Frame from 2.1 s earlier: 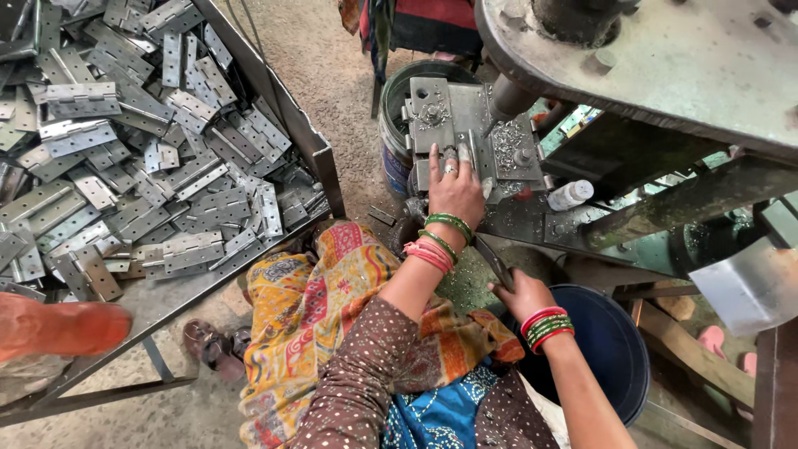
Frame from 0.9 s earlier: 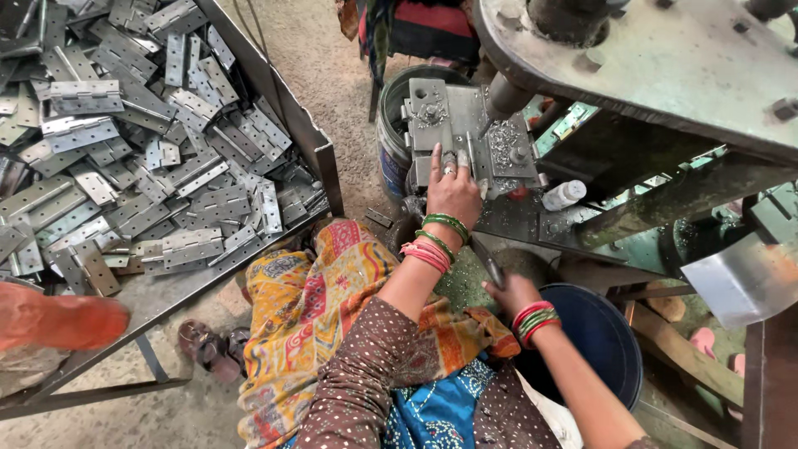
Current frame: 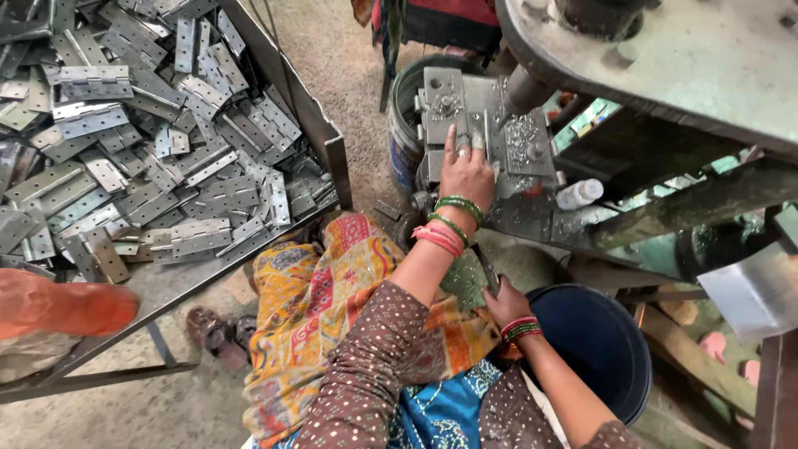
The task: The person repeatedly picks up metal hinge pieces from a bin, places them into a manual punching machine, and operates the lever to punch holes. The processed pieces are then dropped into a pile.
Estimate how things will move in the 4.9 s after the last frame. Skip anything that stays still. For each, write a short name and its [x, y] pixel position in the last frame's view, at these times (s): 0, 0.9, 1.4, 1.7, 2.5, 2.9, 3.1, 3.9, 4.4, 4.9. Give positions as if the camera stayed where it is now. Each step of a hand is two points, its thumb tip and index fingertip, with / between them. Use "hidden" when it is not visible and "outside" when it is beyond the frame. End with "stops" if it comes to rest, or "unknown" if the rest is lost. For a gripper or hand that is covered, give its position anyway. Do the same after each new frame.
metal machine lever: [487, 271] [498, 258] [494, 261] [501, 251] [507, 260] [501, 258] [500, 260] [495, 273] [504, 260] [506, 263]
steel hinge: [479, 135] [483, 107] [483, 104] [483, 104] [483, 104] [483, 104] [483, 104] [485, 104] [481, 89] [482, 83]
steel hinge: [199, 237] [199, 237] [196, 218] [194, 208] [227, 214] [454, 153] [472, 164] [483, 152] [481, 136] [483, 127]
left hand: [485, 170]/[476, 167] [485, 156]/[475, 157] [428, 160]/[428, 144] [222, 199]/[217, 198] [234, 222]/[248, 208] [461, 175]/[464, 143] [472, 190]/[463, 165] [488, 177]/[480, 151] [488, 164]/[481, 142] [485, 165]/[485, 156]
right hand: [481, 291]/[495, 288] [496, 288]/[514, 285] [484, 280]/[504, 272] [497, 280]/[515, 283] [501, 282]/[520, 281] [497, 284]/[518, 286] [496, 285]/[517, 286] [490, 288]/[504, 290] [501, 287]/[518, 284] [500, 291]/[519, 290]

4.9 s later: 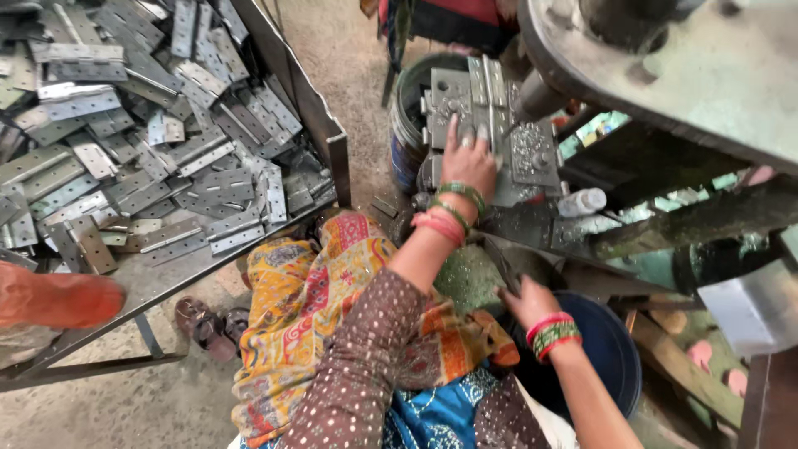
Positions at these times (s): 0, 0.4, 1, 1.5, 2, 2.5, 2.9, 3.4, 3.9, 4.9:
metal machine lever: [503, 266] [491, 269] [491, 270] [484, 276] [488, 273] [497, 264] [503, 265] [501, 260] [499, 265] [486, 272]
steel hinge: [490, 128] [483, 117] [480, 123] [486, 127] [489, 105] [484, 148] [521, 184] [466, 144] [489, 154] [485, 150]
left hand: [488, 167]/[488, 158] [485, 150]/[479, 142] [483, 156]/[478, 152] [484, 162]/[478, 159] [484, 145]/[480, 140] [488, 196]/[485, 188] [522, 196]/[518, 178] [470, 162]/[459, 134] [494, 181]/[485, 161] [494, 181]/[484, 160]
right hand: [496, 294]/[514, 294] [484, 290]/[499, 288] [485, 291]/[500, 291] [477, 293]/[490, 292] [485, 288]/[497, 289] [494, 288]/[514, 291] [496, 284]/[515, 287] [495, 286]/[515, 288] [493, 289]/[512, 292] [482, 292]/[494, 289]

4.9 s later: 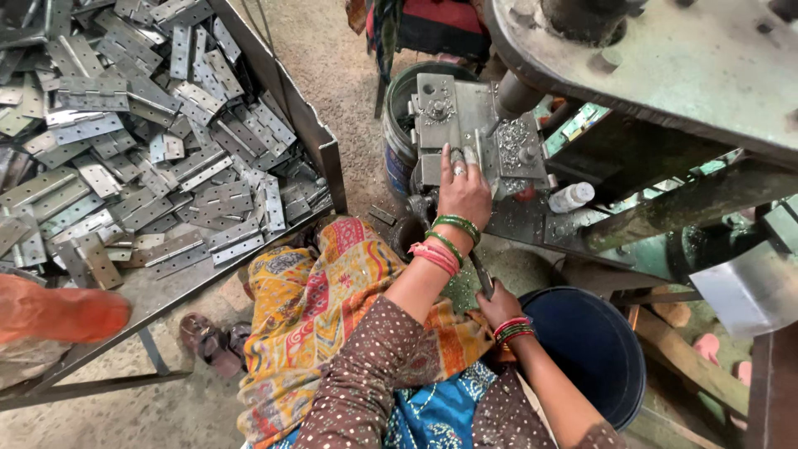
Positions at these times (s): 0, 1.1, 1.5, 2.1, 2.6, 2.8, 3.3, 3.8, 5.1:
metal machine lever: [481, 274] [482, 275] [491, 269] [495, 253] [491, 252] [496, 253] [493, 261] stops
steel hinge: [471, 153] [477, 129] [475, 117] [472, 114] stops
steel hinge: [269, 203] [269, 203] [269, 203] [269, 203] [256, 193] [248, 189] [349, 137] [476, 175] [477, 159]
left hand: [481, 183]/[471, 163] [478, 167]/[470, 160] [478, 165]/[470, 157] [361, 169]/[349, 156] [261, 206]/[251, 198] [253, 207]/[240, 193] [349, 159]/[344, 135] [474, 206]/[468, 186] [480, 200]/[471, 185]
right hand: [478, 294]/[490, 291] [477, 294]/[490, 293] [489, 295]/[507, 295] [490, 280]/[511, 281] [488, 277]/[503, 284] [491, 279]/[506, 286] [489, 285]/[509, 284] [488, 288]/[509, 290] [491, 292]/[510, 292]

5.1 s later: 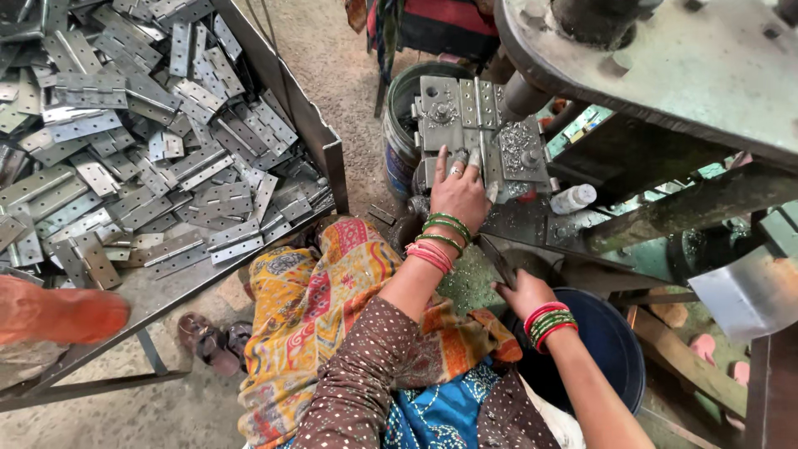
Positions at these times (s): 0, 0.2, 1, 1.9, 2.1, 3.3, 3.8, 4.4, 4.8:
metal machine lever: [497, 262] [484, 271] [492, 263] [494, 267] [494, 268] [495, 262] [497, 261] [494, 262] [489, 267]
steel hinge: [478, 104] [476, 99] [472, 79] [473, 87] hidden hidden hidden hidden hidden
steel hinge: [479, 153] [478, 148] [475, 128] [475, 137] [473, 125] [474, 143] [484, 152] [450, 169] [469, 152]
left hand: [482, 195]/[473, 181] [482, 190]/[473, 176] [488, 161]/[472, 148] [477, 169]/[475, 163] [474, 154]/[470, 149] [479, 189]/[474, 185] [509, 163]/[498, 151] [470, 203]/[460, 173] [476, 180]/[469, 159]
right hand: [494, 288]/[513, 287] [484, 288]/[497, 287] [487, 284]/[503, 284] [488, 282]/[507, 280] [489, 285]/[508, 284] [493, 286]/[513, 285] [493, 282]/[511, 283] [491, 283]/[512, 286] [484, 289]/[498, 288]

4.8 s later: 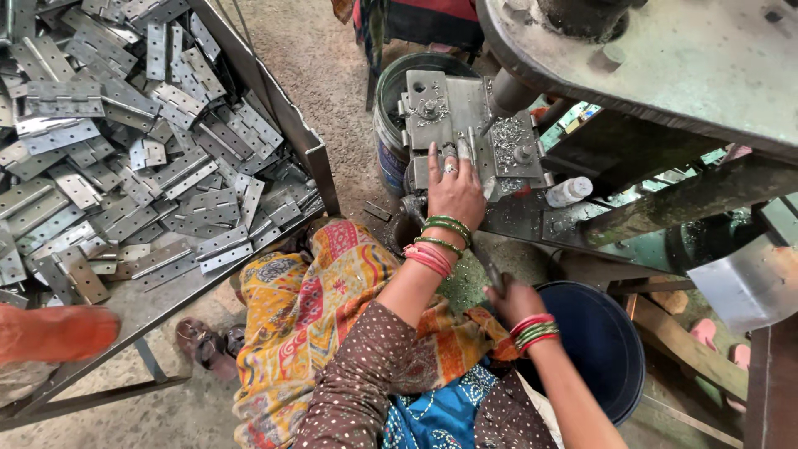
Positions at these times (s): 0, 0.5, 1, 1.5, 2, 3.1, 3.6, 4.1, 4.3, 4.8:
metal machine lever: [489, 267] [494, 262] [492, 261] [483, 270] [482, 271] [498, 249] [496, 254] [498, 262] [493, 262] [489, 263]
steel hinge: [465, 152] [467, 142] [469, 131] [471, 131] [471, 119] [470, 106] stops
steel hinge: [251, 202] [251, 202] [251, 202] [251, 202] [251, 202] [251, 202] [232, 200] [371, 131] [446, 162] [464, 152]
left hand: [473, 180]/[465, 160] [475, 171]/[468, 153] [487, 164]/[471, 151] [478, 172]/[467, 158] [475, 158]/[467, 151] [296, 170]/[279, 163] [234, 194]/[229, 189] [377, 145]/[362, 120] [460, 187]/[446, 154] [478, 168]/[464, 146]
right hand: [483, 289]/[498, 288] [488, 295]/[506, 295] [489, 282]/[508, 282] [476, 289]/[489, 286] [479, 287]/[492, 285] [494, 276]/[515, 280] [489, 280]/[505, 282] [494, 284]/[511, 281] [490, 286]/[513, 285] [486, 289]/[505, 288]

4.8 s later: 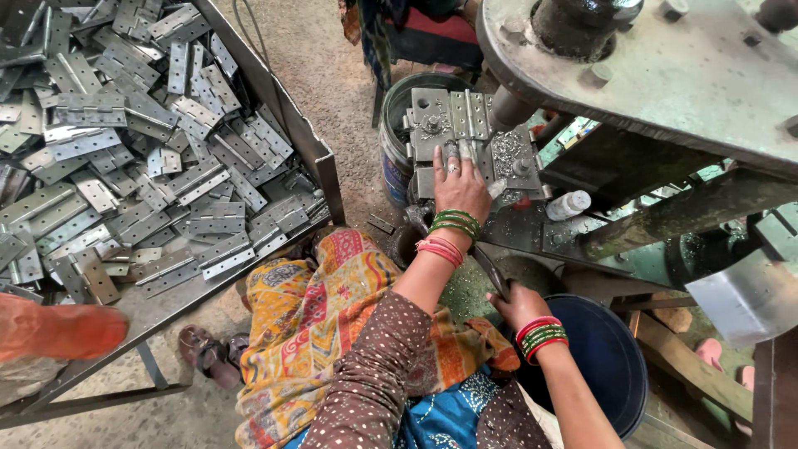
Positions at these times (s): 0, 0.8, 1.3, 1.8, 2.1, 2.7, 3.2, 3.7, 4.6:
steel hinge: [469, 116] [473, 113] [469, 104] [468, 88] hidden hidden hidden hidden hidden
steel hinge: [468, 162] [472, 163] [469, 150] [470, 134] [473, 129] [476, 115] [483, 205] [455, 169] [476, 159]
left hand: [481, 177]/[468, 157] [477, 182]/[468, 157] [473, 175]/[466, 156] [475, 167]/[467, 162] [473, 164]/[466, 159] [472, 157]/[467, 152] [480, 221]/[483, 204] [485, 183]/[477, 167] [481, 191]/[472, 173]
right hand: [488, 297]/[506, 297] [480, 296]/[492, 290] [485, 298]/[501, 292] [492, 297]/[513, 297] [480, 296]/[493, 293] [478, 292]/[489, 289] [489, 292]/[511, 294] [489, 294]/[512, 299] [483, 293]/[496, 292]

